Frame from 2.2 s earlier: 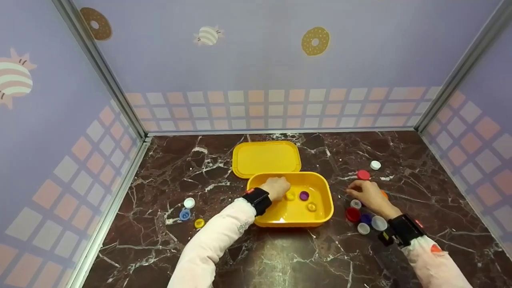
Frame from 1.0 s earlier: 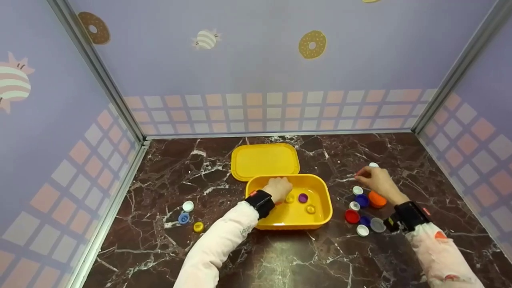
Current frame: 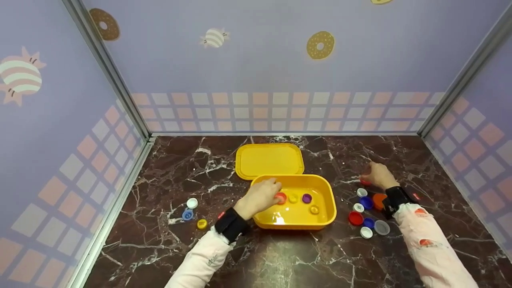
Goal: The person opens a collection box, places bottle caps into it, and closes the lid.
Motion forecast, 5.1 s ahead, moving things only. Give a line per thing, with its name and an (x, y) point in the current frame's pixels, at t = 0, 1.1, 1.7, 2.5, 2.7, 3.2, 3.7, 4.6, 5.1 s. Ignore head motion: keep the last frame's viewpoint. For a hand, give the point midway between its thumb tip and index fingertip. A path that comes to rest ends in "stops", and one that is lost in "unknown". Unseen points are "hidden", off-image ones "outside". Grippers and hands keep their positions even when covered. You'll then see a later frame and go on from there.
pinkish red bottle cap: (365, 181) (364, 179) (362, 173) (332, 164) (324, 168) (307, 189) (298, 206) (300, 211) (300, 211)
left hand: (277, 193) (265, 198) (262, 199) (260, 197) (260, 198) (260, 199) (255, 197) (230, 190) (206, 191)
right hand: (361, 170) (362, 179) (357, 172) (327, 162) (319, 167) (301, 189) (294, 206) (303, 182) (332, 176)

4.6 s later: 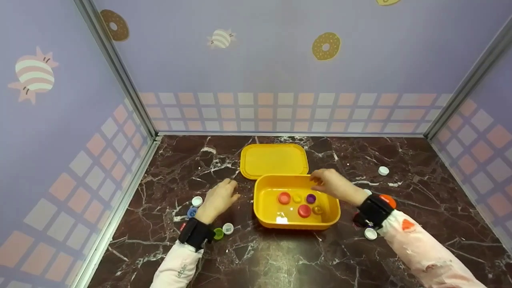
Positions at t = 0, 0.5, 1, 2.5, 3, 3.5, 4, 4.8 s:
white bottle cap: (197, 201) hidden hidden (256, 180) hidden hidden hidden hidden
left hand: (235, 189) (211, 190) (201, 192) (254, 175) (270, 181) (271, 187) (270, 190) (271, 191)
right hand: (308, 182) (336, 176) (353, 184) (359, 192) (362, 193) stops

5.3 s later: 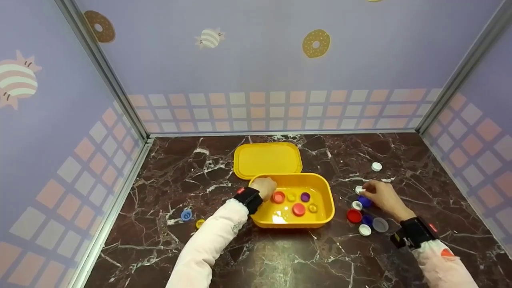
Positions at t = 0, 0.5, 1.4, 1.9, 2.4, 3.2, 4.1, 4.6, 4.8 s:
white bottle cap: (359, 190) (359, 190) (359, 189) (359, 189) (358, 187) (324, 178) hidden hidden hidden
left hand: (265, 190) (269, 189) (219, 190) (215, 198) (214, 200) stops
right hand: (359, 188) (357, 182) (353, 184) (354, 186) (353, 185) (319, 176) (310, 190) stops

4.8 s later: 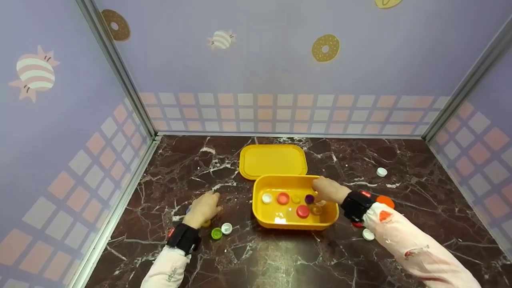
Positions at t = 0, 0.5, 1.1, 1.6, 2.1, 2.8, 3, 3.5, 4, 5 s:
light blue bottle cap: hidden hidden hidden hidden hidden (244, 186) (259, 188) (270, 198) (269, 206) (264, 210)
left hand: (217, 201) (211, 198) (197, 198) (194, 204) (195, 199) (241, 182) (256, 184) (266, 195) (264, 202) (266, 194)
right hand: (314, 193) (332, 169) (355, 187) (360, 190) (357, 191) (358, 194) (357, 194) (359, 195) (363, 196) (370, 187)

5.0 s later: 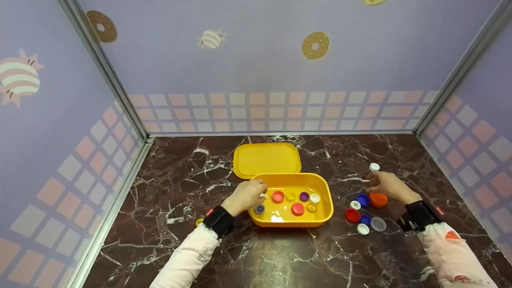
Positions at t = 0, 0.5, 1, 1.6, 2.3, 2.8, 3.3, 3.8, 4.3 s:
large orange bottle cap: (378, 199) (377, 198) (375, 197) (369, 182) (328, 167) (295, 180) (281, 199) (282, 208) (284, 209)
left hand: (261, 193) (254, 191) (242, 187) (230, 192) (226, 198) (224, 200) (224, 202) (226, 203) (219, 201)
right hand: (364, 183) (369, 191) (369, 196) (364, 181) (322, 166) (291, 181) (280, 201) (278, 204) (300, 168)

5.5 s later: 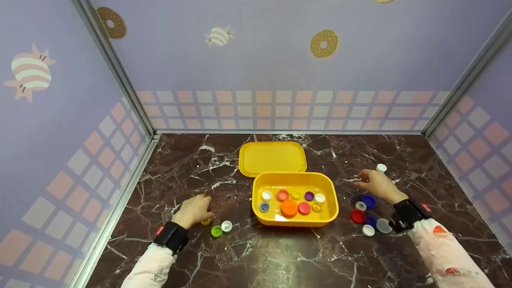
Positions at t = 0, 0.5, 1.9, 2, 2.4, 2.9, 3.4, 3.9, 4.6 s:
yellow bottle cap: (206, 221) (208, 217) hidden hidden (236, 192) (250, 197) (263, 202) (276, 207) (274, 211)
left hand: (208, 207) (205, 211) (213, 199) (215, 197) (232, 186) (258, 180) (270, 192) (274, 200) (275, 199)
right hand: (353, 178) (355, 182) (356, 185) (357, 185) (358, 186) (361, 188) stops

